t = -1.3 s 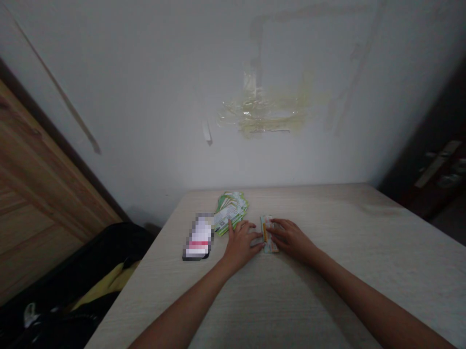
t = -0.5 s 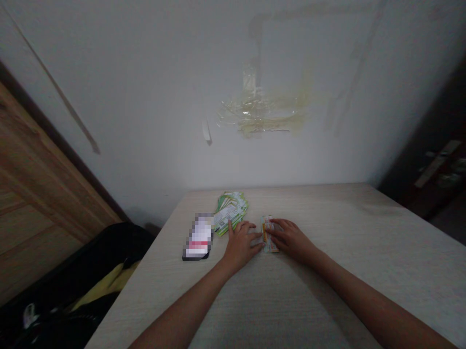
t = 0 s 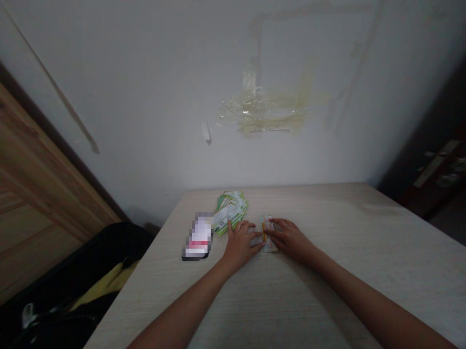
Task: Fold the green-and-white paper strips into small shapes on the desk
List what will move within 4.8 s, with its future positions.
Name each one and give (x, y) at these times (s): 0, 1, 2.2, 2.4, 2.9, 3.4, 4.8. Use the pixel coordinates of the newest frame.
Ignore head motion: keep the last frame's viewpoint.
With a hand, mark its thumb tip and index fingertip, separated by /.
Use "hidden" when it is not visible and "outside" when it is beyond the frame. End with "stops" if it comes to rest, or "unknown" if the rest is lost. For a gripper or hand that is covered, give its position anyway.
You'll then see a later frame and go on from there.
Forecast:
right hand: (273, 239)/(264, 231) (273, 239)/(264, 231) (273, 239)/(264, 232) (273, 239)/(264, 232) (272, 241)/(264, 231) (273, 242)/(265, 232) (274, 238)/(275, 235)

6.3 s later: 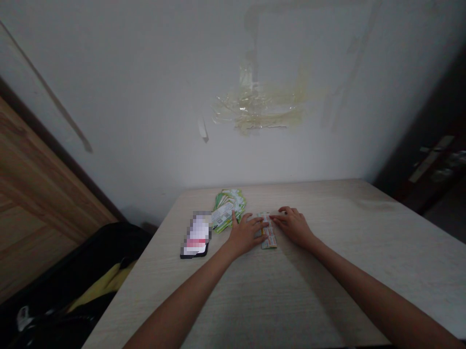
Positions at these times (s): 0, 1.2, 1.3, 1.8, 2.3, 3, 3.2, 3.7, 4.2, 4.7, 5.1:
right hand: (275, 219)/(271, 216) (272, 224)/(269, 219) (272, 226)/(269, 219) (274, 234)/(269, 219) (276, 242)/(269, 219) (278, 245)/(272, 221) (278, 231)/(273, 227) (277, 230)/(275, 230) (275, 220)/(272, 219) (274, 218)/(270, 213) (273, 221)/(270, 212)

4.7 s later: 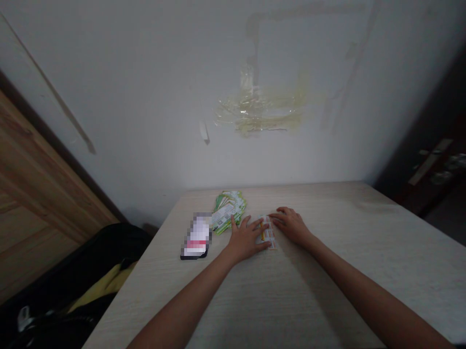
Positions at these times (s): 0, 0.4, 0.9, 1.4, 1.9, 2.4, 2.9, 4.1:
right hand: (274, 220)/(270, 215) (273, 223)/(270, 214) (274, 227)/(271, 220) (276, 237)/(272, 220) (279, 249)/(272, 220) (279, 242)/(274, 227) (277, 231)/(275, 231) (274, 224)/(271, 218)

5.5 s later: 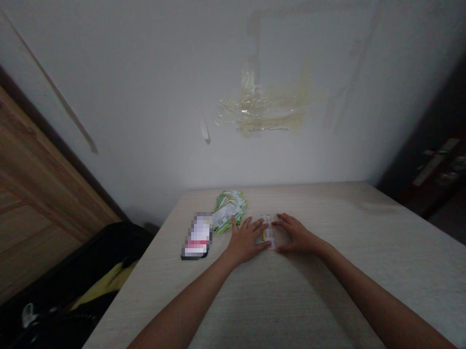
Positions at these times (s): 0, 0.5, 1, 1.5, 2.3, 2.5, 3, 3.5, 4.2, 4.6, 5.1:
green-and-white printed paper strip: (266, 233) (266, 235) (264, 229) (264, 229) (267, 227) (267, 227) (268, 231) (269, 231) (267, 224) stops
left hand: (271, 245)/(270, 226) (266, 236)/(267, 227) (264, 235)/(263, 227) (265, 237)/(264, 231) (262, 235)/(255, 212) (263, 236)/(261, 226) (261, 235)/(266, 230) (271, 250)/(267, 229) (264, 233)/(261, 226) (258, 229)/(258, 221) (256, 230)/(255, 210)
right hand: (279, 251)/(274, 224) (277, 254)/(271, 236) (279, 241)/(274, 238) (282, 235)/(276, 232) (280, 230)/(272, 214) (282, 230)/(274, 221) (279, 240)/(270, 227) (281, 247)/(272, 228) (282, 229)/(275, 219) (278, 229)/(275, 213) (277, 229)/(278, 209)

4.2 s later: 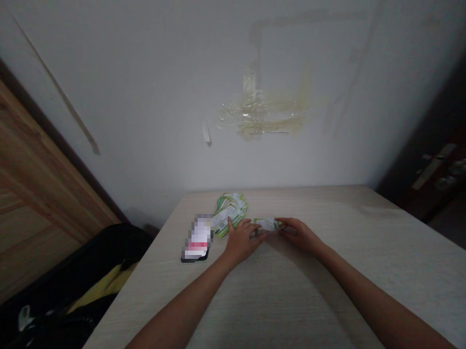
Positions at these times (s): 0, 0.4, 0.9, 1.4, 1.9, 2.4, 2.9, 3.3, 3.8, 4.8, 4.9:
left hand: (264, 236)/(262, 228) (258, 232)/(258, 224) (256, 233)/(256, 212) (263, 240)/(267, 234) (264, 240)/(268, 232) (264, 240)/(268, 236) (265, 240)/(269, 235) (265, 240)/(268, 238) (265, 240)/(268, 237) (261, 237)/(264, 231) (261, 237)/(264, 231)
right hand: (282, 232)/(275, 222) (278, 232)/(275, 216) (277, 232)/(278, 212) (278, 231)/(279, 210) (278, 233)/(271, 227) (277, 239)/(271, 236) (277, 239)/(272, 237) (274, 238)/(270, 238) (276, 238)/(271, 238) (271, 233)/(268, 231) (271, 234)/(267, 232)

